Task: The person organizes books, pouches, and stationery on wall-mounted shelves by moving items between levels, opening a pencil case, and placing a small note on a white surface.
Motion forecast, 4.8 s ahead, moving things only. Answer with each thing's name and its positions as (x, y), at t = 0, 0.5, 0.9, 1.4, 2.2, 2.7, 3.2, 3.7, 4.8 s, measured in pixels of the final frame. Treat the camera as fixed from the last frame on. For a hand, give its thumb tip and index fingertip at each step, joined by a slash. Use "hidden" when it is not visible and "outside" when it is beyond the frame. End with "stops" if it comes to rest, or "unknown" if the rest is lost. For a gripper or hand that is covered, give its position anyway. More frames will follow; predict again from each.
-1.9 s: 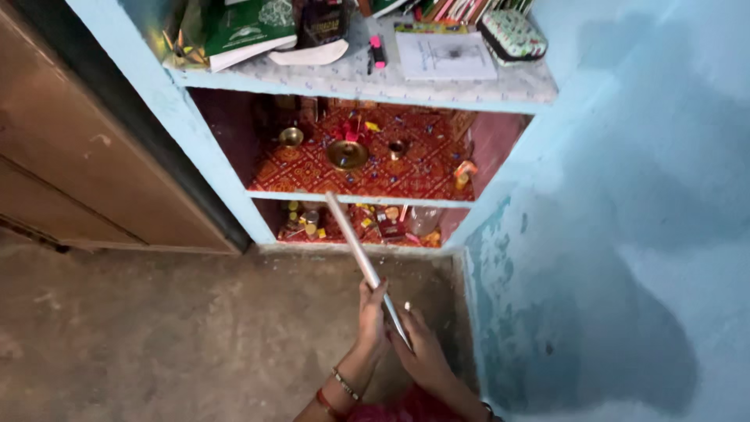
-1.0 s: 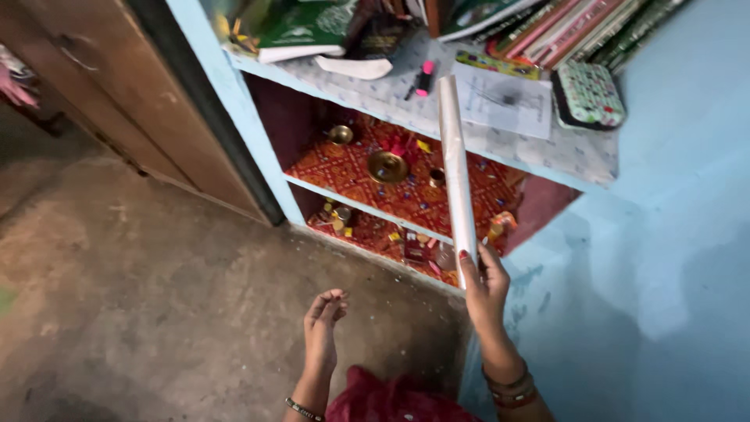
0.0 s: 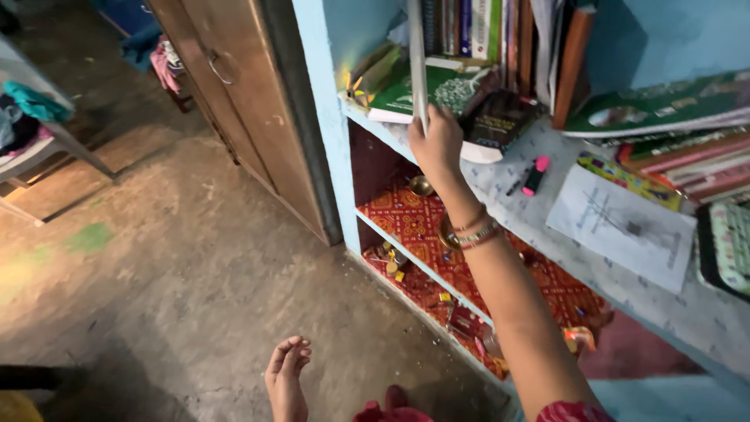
rolled white plastic sheet: (417, 56) (399, 32) (392, 17) (385, 31) (458, 15) (465, 19) (447, 24) (407, 6) (391, 47)
shiny gold holographic zip pouch: (373, 73) (373, 73) (373, 73) (373, 73) (373, 73) (379, 65) (315, 120) (266, 214) (322, 161)
left hand: (293, 348)/(298, 341) (277, 352)/(278, 344) (272, 355)/(271, 346) (297, 325)/(299, 318) (353, 170)/(353, 165) (378, 94)/(372, 93) (305, 156)/(300, 151) (256, 256)/(246, 249) (299, 201)/(294, 189)
right hand: (415, 118)/(424, 113) (372, 78)/(383, 62) (349, 53)/(360, 42) (377, 92)/(388, 65) (465, 73)/(468, 60) (449, 96)/(450, 80) (413, 97)/(419, 77) (389, 75)/(395, 63) (434, 248)/(430, 236)

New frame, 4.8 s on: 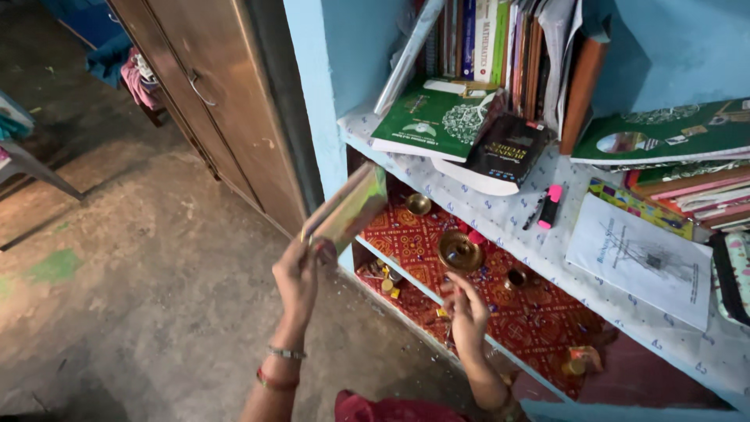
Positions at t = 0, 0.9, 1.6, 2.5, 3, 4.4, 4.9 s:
shiny gold holographic zip pouch: (347, 211) (639, 313) (606, 391) outside outside outside outside
pink and black highlighter: (550, 206) (550, 206) (550, 206) (550, 206) (550, 195) (369, 338) (369, 338)
left hand: (315, 246)/(309, 233) (521, 289)/(524, 274) (506, 382)/(508, 367) outside/(389, 390) (385, 419)/(377, 384) (391, 408)/(376, 374) (389, 402)/(377, 373)
right hand: (457, 289)/(451, 275) (597, 357)/(604, 340) (530, 329)/(533, 294) (471, 375)/(464, 372) (539, 217)/(559, 221) (472, 365)/(468, 359) (523, 225)/(544, 231)

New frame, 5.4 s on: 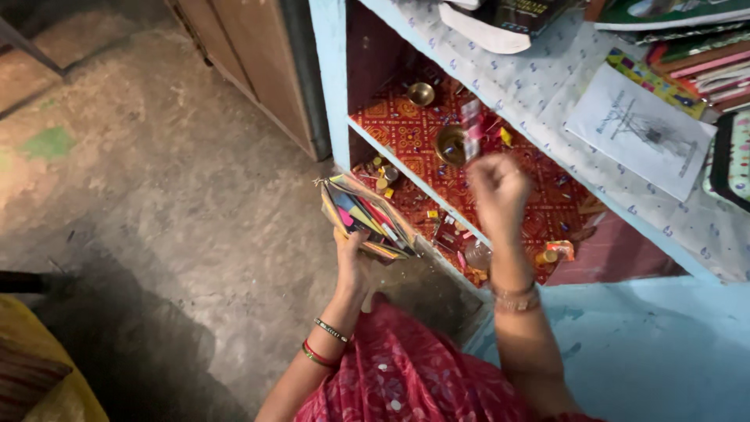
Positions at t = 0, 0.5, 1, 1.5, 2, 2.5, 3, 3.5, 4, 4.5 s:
shiny gold holographic zip pouch: (369, 218) (358, 232) (375, 236) (424, 222) (424, 220) (430, 222) (417, 223) (422, 227) (429, 227) (430, 231)
thin black pen: (471, 129) (369, 240) hidden hidden hidden hidden hidden hidden hidden hidden
left hand: (363, 233)/(353, 213) (355, 249)/(345, 228) (369, 251)/(360, 228) (419, 238)/(409, 218) (421, 236)/(409, 217) (427, 236)/(415, 218) (418, 240)/(407, 218) (415, 244)/(407, 221) (418, 243)/(411, 224) (422, 247)/(416, 225)
right hand: (475, 166)/(472, 176) (375, 253)/(385, 243) (442, 220)/(445, 216) (672, 98)/(676, 86) (691, 86)/(689, 89) (672, 66)/(681, 60) (455, 237)/(440, 224) (519, 180)/(512, 183) (599, 142)/(622, 123) (613, 116)/(613, 110)

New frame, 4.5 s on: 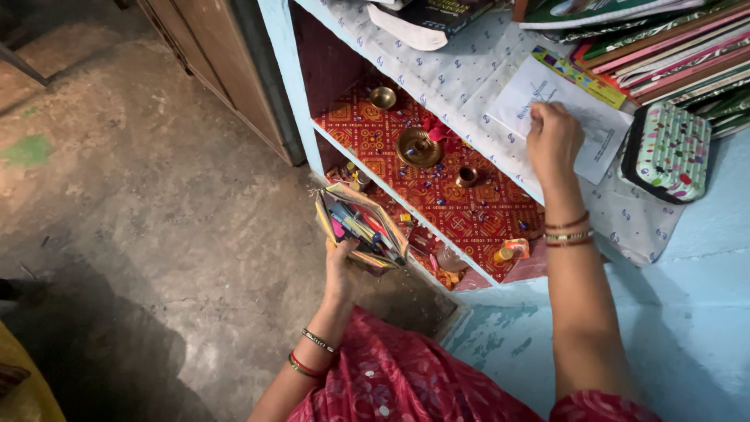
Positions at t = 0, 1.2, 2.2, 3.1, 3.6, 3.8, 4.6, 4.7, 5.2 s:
shiny gold holographic zip pouch: (361, 226) (353, 220) (344, 273) (306, 257) (302, 255) (299, 251) (296, 233) (306, 229) (418, 133)
left hand: (352, 241)/(349, 221) (350, 235)/(342, 209) (324, 248)/(354, 242) (284, 244)/(309, 229) (278, 244)/(304, 228) (277, 242)/(300, 224) (262, 232)/(283, 212) (275, 224)/(299, 204) (385, 163)/(408, 152)
right hand: (533, 116)/(532, 110) (369, 204)/(372, 199) (339, 198)/(337, 200) (337, 234)/(332, 233) (333, 254)/(330, 248) (332, 260)/(329, 253) (341, 283)/(352, 245) (343, 275)/(355, 231) (430, 183)/(433, 180)

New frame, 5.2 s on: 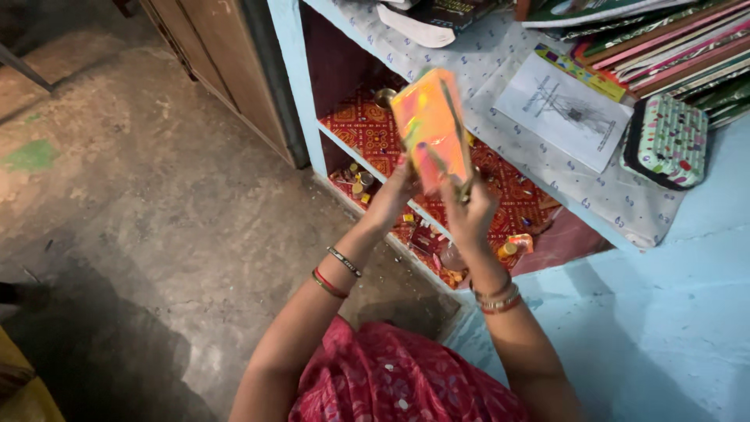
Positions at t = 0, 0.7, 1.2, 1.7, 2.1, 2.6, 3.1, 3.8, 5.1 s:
shiny gold holographic zip pouch: (432, 129) (478, 63) stops
mint polka-dot hard pencil case: (667, 141) (667, 141) (660, 133) (670, 135) (664, 126) (441, 161) (380, 192) (360, 188) (346, 188)
left hand: (400, 160)/(420, 149) (408, 195)/(424, 188) (423, 203)/(435, 197) (417, 205)/(429, 200) (415, 207)/(426, 203) (399, 197)/(412, 172) (384, 214)/(384, 181) (324, 228)/(349, 196) (296, 231)/(331, 205)
right hand: (444, 178)/(446, 176) (489, 128)/(523, 110) (596, 168)/(651, 151) (615, 163)/(653, 140) (628, 157)/(671, 134) (454, 210)/(486, 183) (416, 239)/(439, 190) (436, 182)/(421, 170) (346, 224)/(322, 186)

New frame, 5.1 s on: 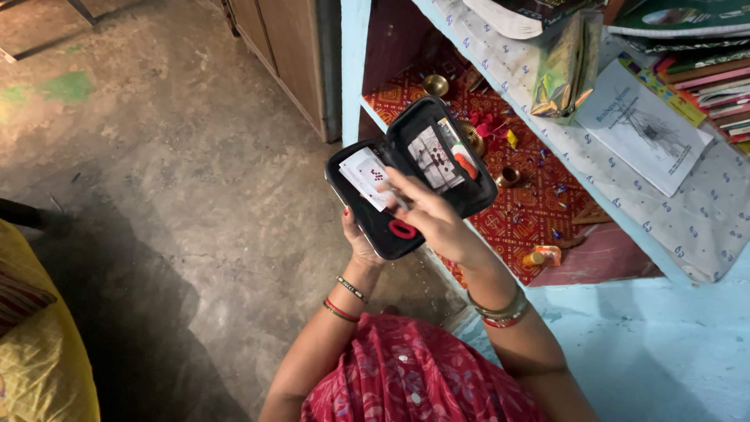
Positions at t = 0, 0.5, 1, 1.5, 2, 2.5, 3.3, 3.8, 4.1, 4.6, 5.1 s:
mint polka-dot hard pencil case: (410, 178) (404, 178) (390, 193) (376, 186) (373, 191) (359, 191) (343, 176) (369, 177) (370, 184) (375, 187) (372, 193)
left hand: (344, 211)/(382, 192) (340, 207)/(376, 177) (356, 203)/(392, 178) (341, 189)/(366, 160) (330, 190)/(373, 155) (317, 194)/(355, 152) (343, 195)/(331, 166) (406, 205)/(383, 179) (412, 217)/(395, 179) (401, 198)/(336, 182) (380, 207)/(391, 205)
right hand: (405, 215)/(386, 171) (489, 190)/(491, 157) (431, 225)/(426, 195) (448, 214)/(450, 191) (417, 215)/(420, 193) (420, 212)/(416, 205) (408, 222)/(407, 222) (416, 210)/(416, 210) (417, 209)/(418, 207) (413, 210)/(415, 212) (433, 205)/(433, 210)

